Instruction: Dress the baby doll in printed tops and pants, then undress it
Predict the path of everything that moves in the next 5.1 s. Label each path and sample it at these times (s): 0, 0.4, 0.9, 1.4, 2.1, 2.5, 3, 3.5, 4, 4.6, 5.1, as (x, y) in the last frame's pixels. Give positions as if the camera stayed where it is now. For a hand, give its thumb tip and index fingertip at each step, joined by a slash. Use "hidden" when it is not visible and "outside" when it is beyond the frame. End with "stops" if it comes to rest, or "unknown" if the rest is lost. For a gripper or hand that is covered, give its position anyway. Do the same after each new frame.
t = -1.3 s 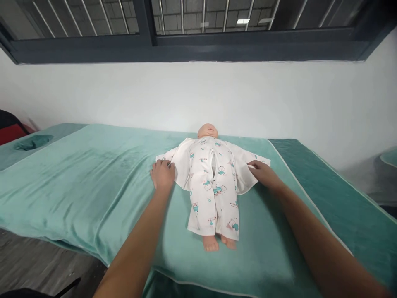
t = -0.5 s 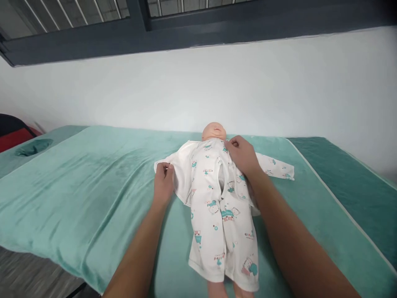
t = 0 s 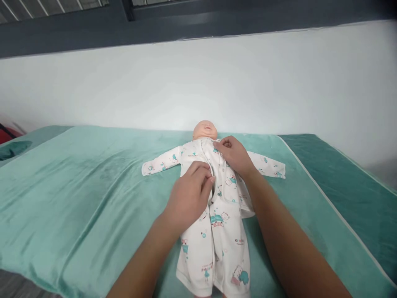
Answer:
left hand: (211, 175)/(211, 186) (199, 137)/(203, 140) (203, 137)/(205, 139) (209, 137)/(208, 138) (209, 141)/(210, 139) (207, 144)/(209, 138) (206, 144)/(210, 139) (202, 139)/(210, 140) (201, 140)/(208, 140) (197, 147)/(203, 146) (204, 151)/(204, 153)
right hand: (215, 144)/(220, 147) (217, 146)/(219, 146) (212, 136)/(212, 138) (211, 139)/(209, 139) (208, 148)/(210, 140) (208, 148)/(209, 140) (210, 146)/(212, 142) (214, 138)/(218, 147) (213, 141)/(220, 153) (221, 156)/(216, 148) (210, 158)/(217, 159)

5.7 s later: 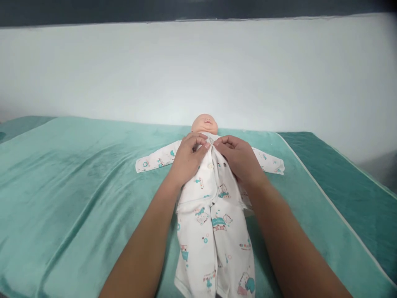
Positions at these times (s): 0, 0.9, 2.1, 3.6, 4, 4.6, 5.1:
left hand: (208, 145)/(208, 150) (210, 146)/(209, 156) (213, 163)/(210, 166) (215, 162)/(209, 163) (215, 167)/(212, 166) (203, 172)/(209, 165) (211, 166)/(211, 165)
right hand: (216, 143)/(217, 148) (209, 156)/(209, 152) (215, 158)/(222, 167) (210, 154)/(216, 165) (212, 154)/(216, 165) (213, 156)/(217, 166) (211, 166)/(216, 174)

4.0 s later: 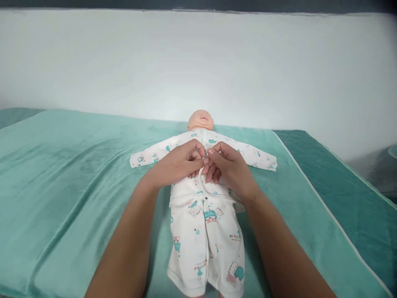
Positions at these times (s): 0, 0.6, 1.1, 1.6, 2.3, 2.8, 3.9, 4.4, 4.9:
left hand: (208, 162)/(205, 160) (197, 167)/(202, 160) (204, 161)/(205, 160) (203, 163)/(208, 160) (206, 156)/(209, 161) (208, 161)/(209, 165) (197, 167)/(199, 165) (198, 166)/(199, 164) (196, 168)/(197, 160)
right hand: (205, 149)/(210, 160) (206, 151)/(210, 161) (204, 160)/(209, 169) (205, 161)/(208, 166) (201, 172)/(206, 165) (199, 172)/(205, 167) (205, 167)/(205, 166) (207, 167)/(207, 167) (205, 162)/(208, 166)

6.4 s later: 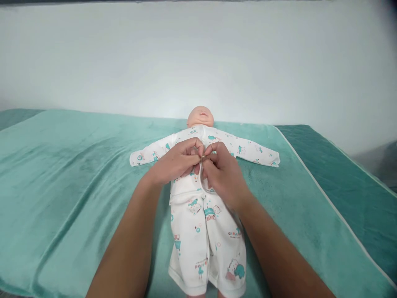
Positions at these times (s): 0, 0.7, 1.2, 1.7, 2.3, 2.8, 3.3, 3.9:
white printed baby top: (203, 161) (204, 161) (202, 161) (202, 161) (203, 161) (205, 156) (204, 155) (204, 152)
left hand: (198, 163)/(200, 158) (199, 148)/(202, 151) (190, 147)/(211, 137) (193, 141)/(206, 126) (193, 141)/(204, 128) (152, 164)/(153, 146) (129, 160)/(131, 144) (137, 167)/(128, 154)
right hand: (205, 162)/(206, 157) (216, 151)/(217, 149) (213, 154)/(206, 154) (207, 144)/(203, 133) (205, 138)/(199, 131) (239, 153)/(240, 142) (266, 162)/(268, 153) (261, 186)/(262, 172)

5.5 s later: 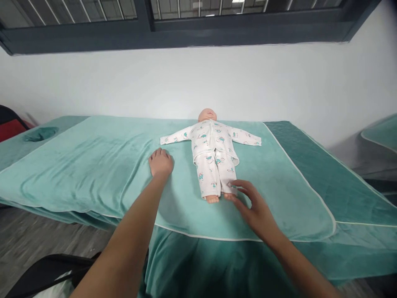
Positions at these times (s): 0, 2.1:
left hand: (167, 155)/(167, 152) (192, 139)/(194, 138)
right hand: (233, 197)/(231, 186) (236, 137)/(233, 135)

